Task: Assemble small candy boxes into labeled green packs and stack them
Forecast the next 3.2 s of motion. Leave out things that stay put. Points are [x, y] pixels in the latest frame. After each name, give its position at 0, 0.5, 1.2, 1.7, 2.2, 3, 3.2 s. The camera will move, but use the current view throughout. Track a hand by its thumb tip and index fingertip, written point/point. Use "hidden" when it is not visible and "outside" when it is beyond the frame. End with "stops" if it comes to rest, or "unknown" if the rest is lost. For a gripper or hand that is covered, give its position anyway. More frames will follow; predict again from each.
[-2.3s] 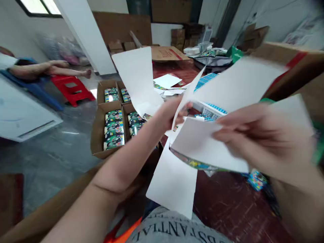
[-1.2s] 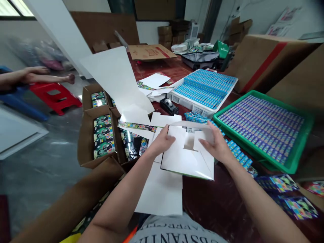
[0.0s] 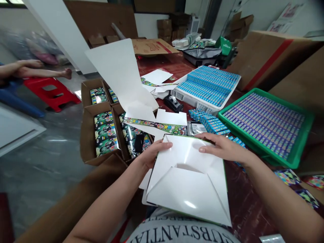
white display carton with printed sides: [188, 177] [192, 181] [180, 180] [195, 175] [174, 57] [161, 83] [161, 83]
white display carton with printed sides: [156, 126] [156, 126] [156, 126] [156, 126] [152, 124] [149, 122] [157, 126]
left hand: [173, 147]/[177, 146] [167, 156]/[178, 156] [172, 160]/[164, 137] [148, 156]/[157, 127] unknown
right hand: [200, 151]/[194, 138] [208, 157]/[195, 140] [198, 170]/[192, 149] [218, 164]/[203, 139] [172, 68]/[183, 52] [165, 110]/[166, 105] [182, 115]/[173, 109]

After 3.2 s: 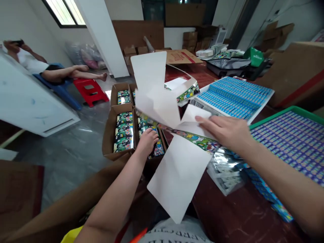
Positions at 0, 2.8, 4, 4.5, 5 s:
white display carton with printed sides: [175, 134] [178, 146] [185, 132] stops
green printed plastic pack: hidden hidden [233, 172] [236, 171] [246, 224]
left hand: [155, 128]/[152, 128] [193, 186]/[204, 181] [242, 168]/[229, 155] [238, 167]/[227, 155] [243, 220]/[238, 210]
right hand: [205, 128]/[196, 120] [197, 138]/[197, 131] outside outside [260, 219]/[254, 201]

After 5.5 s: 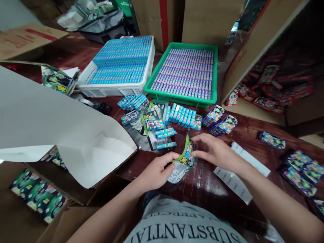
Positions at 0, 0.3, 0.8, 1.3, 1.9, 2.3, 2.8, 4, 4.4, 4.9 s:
green printed plastic pack: [181, 162] [196, 164] [202, 152] [192, 154] [191, 155] [191, 155] [191, 155] [216, 179] [214, 181] [217, 176]
purple candy box: [226, 124] [226, 124] [226, 124] [228, 134] [227, 127] [240, 182] [237, 187] [269, 215] [257, 206] [250, 192]
blue candy box: [196, 122] [196, 122] [196, 122] [196, 122] [195, 118] [201, 110] [217, 181] [243, 199] [238, 199] hidden
left hand: [177, 165]/[185, 161] [193, 170]/[198, 166] [209, 150]/[206, 147] [191, 146]/[188, 142] [202, 127]/[209, 111] [208, 121]/[217, 101] [226, 195]/[239, 161] [243, 180]/[235, 177] [229, 204]/[241, 177] [233, 197]/[249, 175]
right hand: [192, 153]/[191, 142] [203, 158]/[206, 147] [221, 146]/[219, 136] [221, 135]/[217, 139] [230, 135]/[236, 108] [247, 195]/[255, 164] [233, 201]/[242, 168] [258, 216]/[268, 189] [251, 211]/[255, 178] [261, 209]/[256, 179]

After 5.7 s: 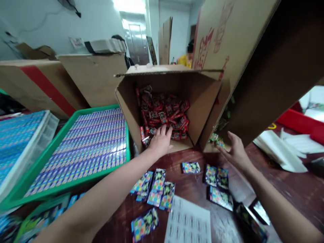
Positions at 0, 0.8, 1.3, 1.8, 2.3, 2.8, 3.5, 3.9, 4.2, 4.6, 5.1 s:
red candy box: hidden hidden [193, 160] [204, 171] outside outside outside outside outside hidden hidden
green candy box: hidden hidden [238, 157] outside outside outside outside outside outside outside [209, 221]
handful of red candy boxes: hidden [178, 130] [195, 170] [196, 169] [192, 168] stops
handful of green candy boxes: [217, 140] [220, 147] [222, 151] [227, 160] stops
left hand: [172, 149]/[173, 131] [185, 132]/[185, 121] [194, 166]/[191, 155] [209, 184]/[208, 171] outside/[246, 217] outside/[239, 225] outside outside outside outside outside/[187, 235]

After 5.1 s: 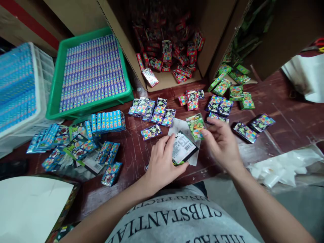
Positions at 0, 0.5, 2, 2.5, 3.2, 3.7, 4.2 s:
green printed plastic pack: [177, 150] [178, 157] [180, 163] [177, 157] [176, 157] [177, 158] [180, 161]
left hand: [184, 162]/[176, 133] [172, 141]/[165, 125] [172, 140]/[173, 140] [183, 121]/[183, 119] [181, 106]/[180, 116] [182, 100]/[181, 108] [174, 137]/[177, 135]
right hand: [205, 134]/[206, 121] [188, 139]/[187, 126] [184, 126]/[184, 126] [185, 122]/[188, 123] [192, 106]/[191, 105] [192, 104]/[193, 83] [181, 134]/[183, 112]

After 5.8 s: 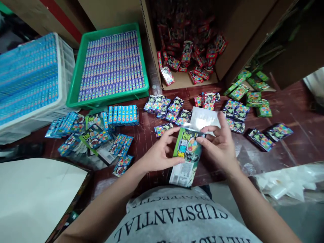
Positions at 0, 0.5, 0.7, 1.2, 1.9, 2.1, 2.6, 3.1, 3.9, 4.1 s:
green printed plastic pack: [186, 157] [181, 160] [180, 161] [183, 165] [174, 176] [146, 176] outside outside outside outside
left hand: [184, 159]/[180, 130] [174, 140]/[175, 132] [177, 140]/[177, 141] [182, 148]/[182, 144] [172, 163]/[172, 150] [105, 185]/[96, 166] [70, 201]/[60, 197] outside outside outside
right hand: [198, 139]/[219, 114] [193, 143]/[210, 117] [192, 143]/[203, 117] [202, 143]/[206, 120] [182, 152]/[180, 145] [142, 153]/[137, 149] [15, 180]/[15, 174] outside [66, 193]/[52, 186] [91, 173]/[92, 153]

